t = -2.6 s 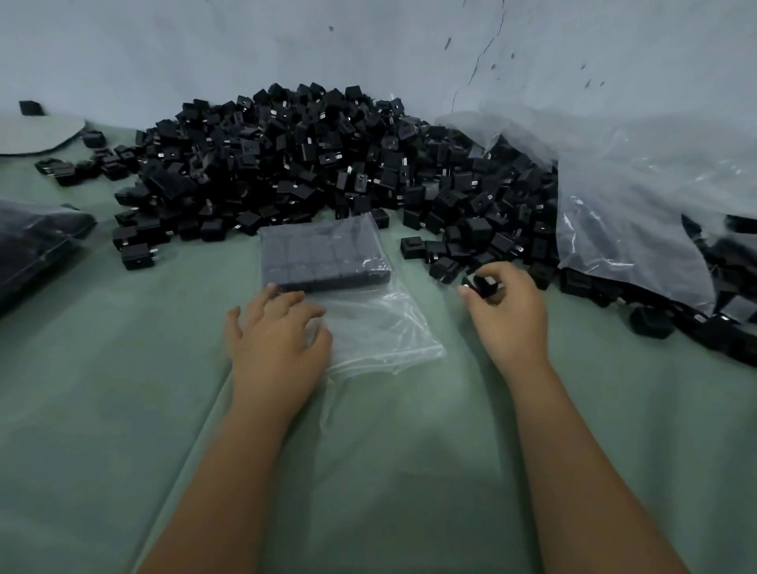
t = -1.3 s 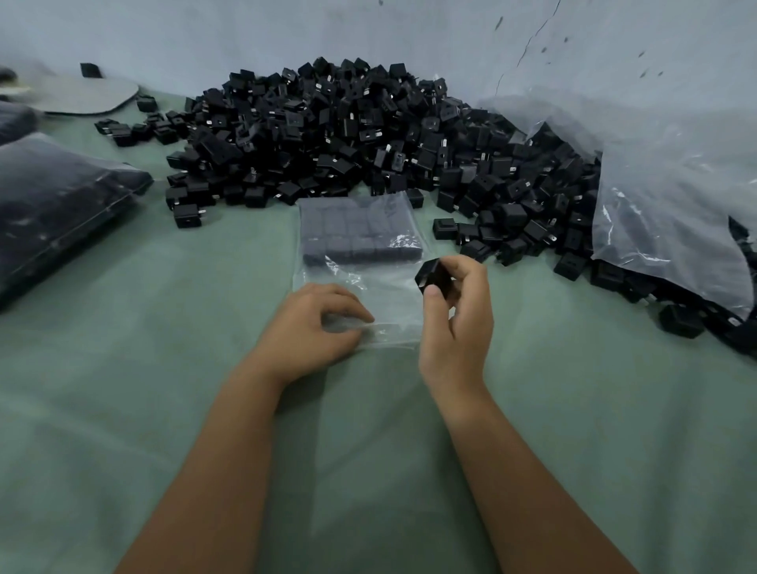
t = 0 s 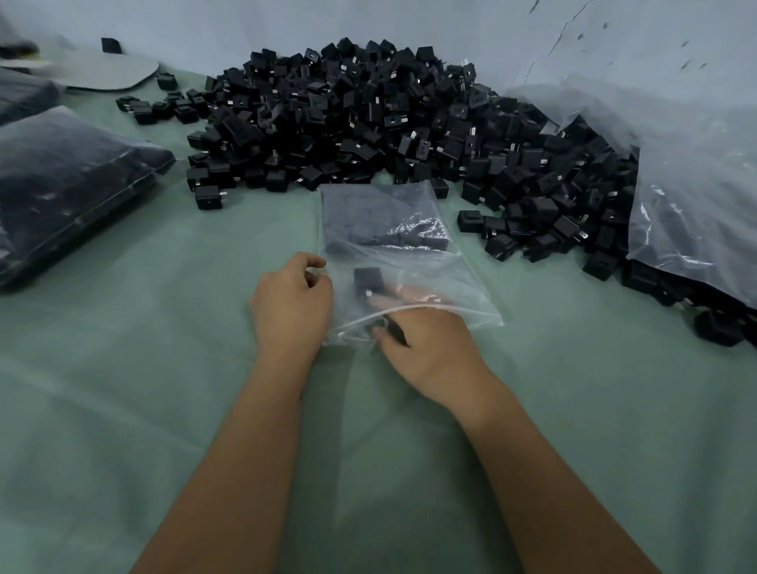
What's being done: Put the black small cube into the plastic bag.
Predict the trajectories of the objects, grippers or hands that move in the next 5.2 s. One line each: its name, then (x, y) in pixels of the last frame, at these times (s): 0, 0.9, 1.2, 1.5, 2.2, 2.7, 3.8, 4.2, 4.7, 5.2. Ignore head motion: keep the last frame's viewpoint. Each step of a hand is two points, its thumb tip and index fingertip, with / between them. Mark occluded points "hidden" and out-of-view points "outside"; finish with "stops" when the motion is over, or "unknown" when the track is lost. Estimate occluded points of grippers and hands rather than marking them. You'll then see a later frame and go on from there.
clear plastic zip bag: (394, 260) (392, 256) (398, 231) (396, 269) (399, 262) (390, 259) (391, 260) (389, 256) (390, 245) (391, 254)
small black charger cube: (369, 282) (339, 261) hidden hidden hidden hidden (337, 264) stops
small black charger cube: hidden hidden hidden hidden hidden (485, 267) (487, 260) (411, 279) (405, 311) (389, 305)
left hand: (315, 278)/(325, 263) (307, 279)/(336, 255) (348, 211)/(352, 191) (396, 253)/(390, 214) (373, 236)/(374, 210) (388, 288)/(395, 271) (418, 310)/(420, 300) (413, 308)/(416, 313) (393, 297)/(404, 292) (364, 258)/(382, 256)
right hand: (378, 325)/(367, 314) (368, 327)/(360, 327) (507, 204)/(494, 196) (526, 157)/(543, 134) (466, 236)/(468, 243) (470, 254)/(489, 263) (477, 256)/(502, 233) (400, 288)/(423, 250) (395, 322)/(399, 293) (403, 321)/(385, 294)

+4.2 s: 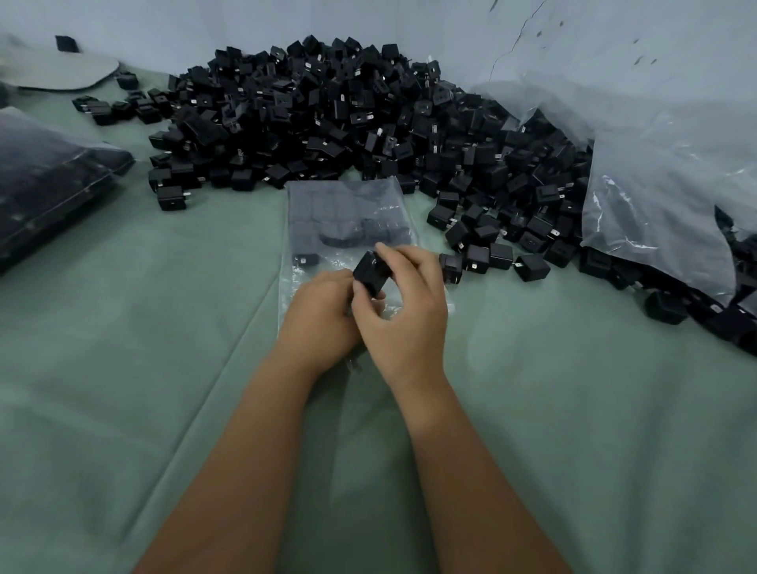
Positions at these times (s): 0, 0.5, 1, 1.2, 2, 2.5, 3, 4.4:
small black charger cube: (371, 272) (364, 303) (353, 299) (348, 288) (343, 275) (335, 267) (322, 262) (327, 260)
left hand: (378, 301)/(381, 306) (357, 291)/(366, 285) (322, 253)/(341, 250) (231, 246)/(263, 241) (279, 293)/(286, 254) (281, 289)/(279, 252) (286, 285)/(305, 250) (364, 297)/(373, 278)
right hand: (362, 282)/(383, 244) (356, 314)/(360, 286) (368, 314)/(350, 288) (356, 307)/(338, 293) (337, 312)/(342, 318) (336, 310)/(324, 273) (316, 288)/(309, 259) (437, 277)/(436, 255)

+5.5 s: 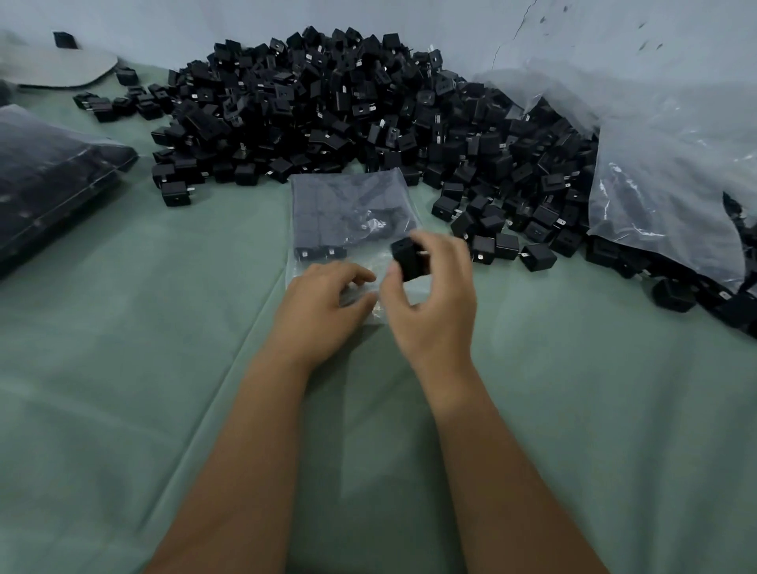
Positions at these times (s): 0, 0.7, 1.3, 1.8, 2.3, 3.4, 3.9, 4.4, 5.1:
small black charger cube: (409, 258) (367, 292) (369, 286) (372, 286) (374, 283) (364, 249) stops
small black charger cube: (483, 249) (483, 249) (483, 249) (483, 249) (483, 249) (483, 249) (481, 247) (460, 241) (385, 270)
left hand: (375, 296)/(377, 287) (349, 267)/(352, 264) (356, 263)/(359, 264) (359, 265)/(362, 264) (361, 271)/(364, 275) (368, 284)/(372, 288) (368, 281)/(368, 291) (368, 280)/(369, 288) (346, 255)/(350, 259)
right hand: (393, 263)/(409, 235) (355, 285)/(371, 284) (362, 299)/(370, 282) (367, 300)/(367, 299) (363, 298)/(363, 289) (475, 264)/(458, 250) (462, 267)/(461, 238) (443, 279)/(455, 230) (381, 306)/(369, 269)

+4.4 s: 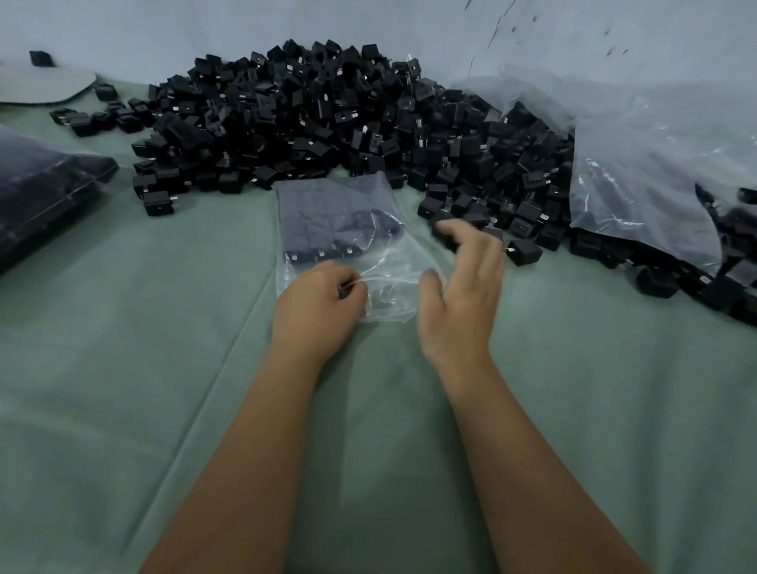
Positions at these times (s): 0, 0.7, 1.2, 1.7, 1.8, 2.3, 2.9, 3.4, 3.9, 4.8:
small black charger cube: (447, 234) (374, 268) (380, 277) hidden hidden hidden hidden hidden (375, 249) (375, 249)
small black charger cube: (524, 251) (524, 251) (524, 251) (524, 251) (524, 251) (524, 251) (524, 251) (524, 251) (524, 251) (506, 252)
left hand: (357, 279)/(359, 287) (334, 252)/(338, 257) (363, 270)/(365, 263) (367, 279)/(367, 283) (366, 281)/(367, 289) (370, 283)/(373, 287) (369, 280)/(372, 283) (368, 281)/(373, 284) (356, 281)/(362, 287) (359, 278)/(364, 287)
right hand: (433, 273)/(441, 223) (372, 304)/(358, 268) (367, 312)/(364, 272) (366, 309)/(363, 289) (365, 310)/(360, 302) (365, 291)/(370, 308) (359, 292)/(358, 300) (356, 299)/(354, 302) (405, 274)/(400, 283) (490, 269)/(499, 243)

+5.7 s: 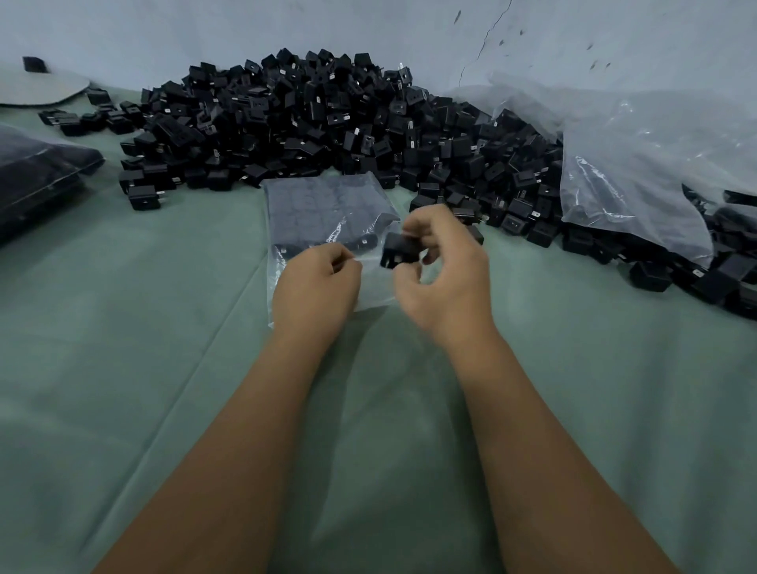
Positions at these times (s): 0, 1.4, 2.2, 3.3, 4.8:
small black charger cube: (474, 234) (474, 234) (474, 234) (474, 234) (408, 243)
left hand: (348, 263)/(357, 274) (362, 268)/(358, 274) (372, 271)/(361, 277) (334, 260)/(327, 270) (356, 281)/(350, 255)
right hand: (407, 263)/(400, 233) (409, 256)/(421, 253) (427, 256)/(416, 256) (411, 276)/(397, 271) (389, 254)/(406, 215)

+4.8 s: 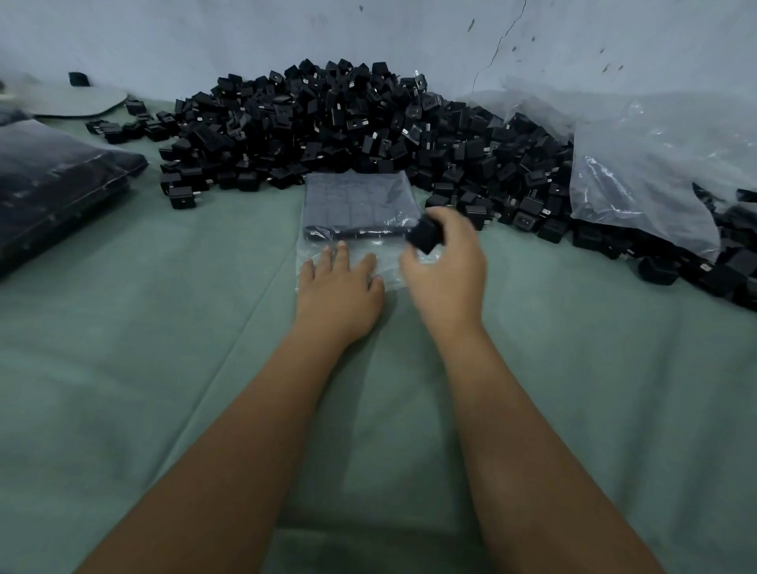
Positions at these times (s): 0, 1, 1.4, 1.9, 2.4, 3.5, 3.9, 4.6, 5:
clear plastic zip bag: (358, 230) (366, 228) (366, 225) (367, 222) (365, 216) (365, 224) stops
small black charger cube: (425, 234) (363, 278) (363, 275) (369, 275) (345, 259) (321, 256) (320, 252) stops
left hand: (375, 273)/(370, 249) (346, 248)/(350, 239) (340, 236)/(338, 218) (353, 250)/(355, 252) (312, 235)/(320, 226) (292, 255)/(299, 238) (297, 252)/(315, 229) (289, 248)/(308, 232) (301, 235)/(306, 218)
right hand: (406, 246)/(422, 211) (369, 290)/(357, 263) (364, 286)/(368, 272) (360, 294)/(357, 280) (357, 293)/(347, 266) (333, 269)/(325, 274) (346, 272)/(346, 287) (438, 223)/(433, 213) (454, 230)/(459, 199)

